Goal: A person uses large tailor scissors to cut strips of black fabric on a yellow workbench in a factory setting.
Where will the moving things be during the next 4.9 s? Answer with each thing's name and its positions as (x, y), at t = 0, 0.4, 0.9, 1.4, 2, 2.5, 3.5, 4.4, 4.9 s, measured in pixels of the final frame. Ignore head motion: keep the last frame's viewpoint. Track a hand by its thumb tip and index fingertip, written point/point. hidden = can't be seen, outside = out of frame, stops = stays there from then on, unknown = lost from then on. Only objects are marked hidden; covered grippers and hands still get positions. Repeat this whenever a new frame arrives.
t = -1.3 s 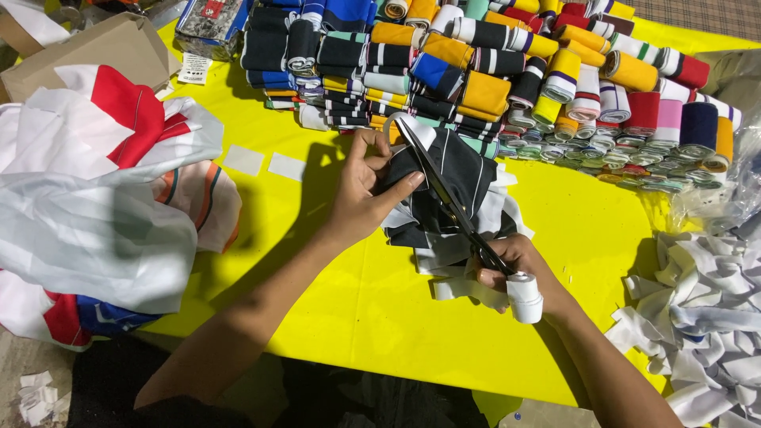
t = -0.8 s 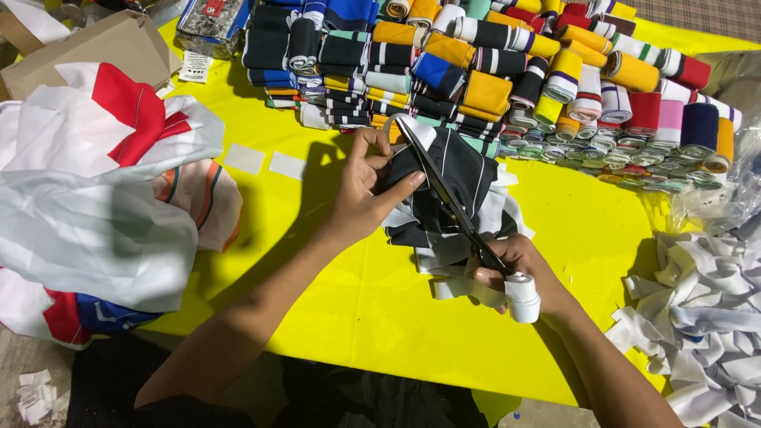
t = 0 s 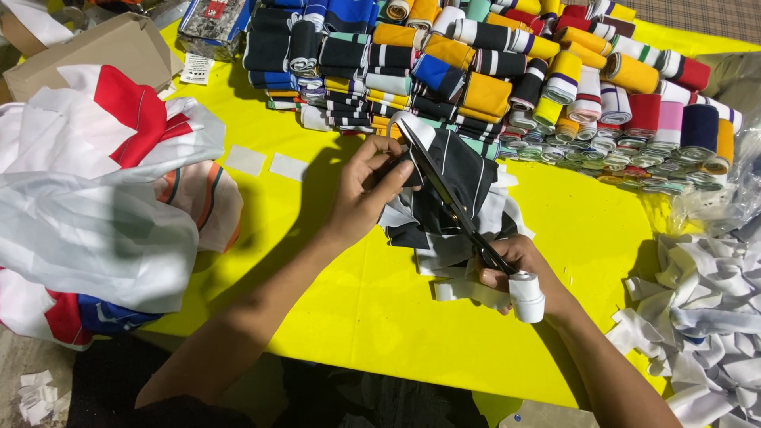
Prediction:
large tailor scissors with white-wrapped handle: (468, 226) (467, 227) (467, 228) (463, 222) (464, 256) (465, 256) (467, 258) (467, 258) hidden
black fabric strip with white backing: (395, 166) (387, 162) (390, 161) (365, 159) (433, 232) (459, 233) (475, 246) (480, 246) (453, 226)
left hand: (412, 172)/(403, 160) (406, 161)/(398, 153) (409, 165)/(396, 128) (380, 157)/(370, 142) (453, 229)/(462, 222) (459, 230)/(467, 180) (399, 141)/(434, 129) (402, 168)/(424, 132) (425, 196)/(442, 187)
right hand: (475, 263)/(479, 279) (477, 263)/(479, 278) (475, 269)/(483, 287) (465, 274)/(472, 272) (467, 267)/(465, 241) (452, 244)/(455, 230) (556, 247)/(547, 262) (516, 263)/(516, 282) (469, 228)/(480, 231)

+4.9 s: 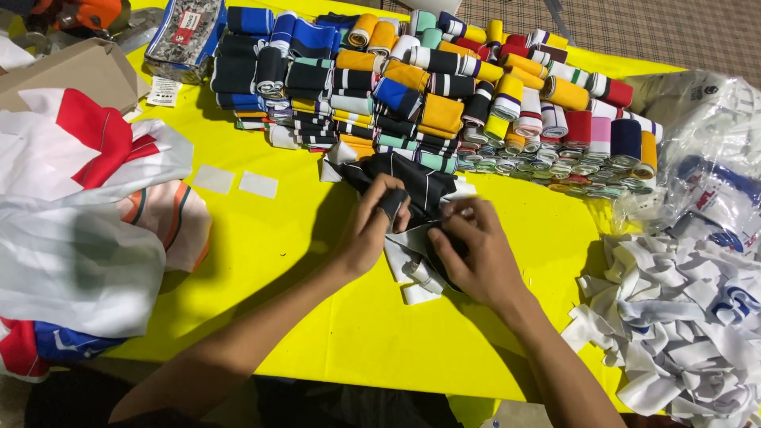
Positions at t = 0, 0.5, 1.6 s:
black fabric strip with white backing: (419, 232) (423, 238) (437, 239)
left hand: (391, 205)/(406, 196) (408, 208)/(432, 188) (421, 214)/(425, 230)
right hand: (433, 233)/(444, 236) (433, 239)/(431, 230) (446, 219)/(445, 218)

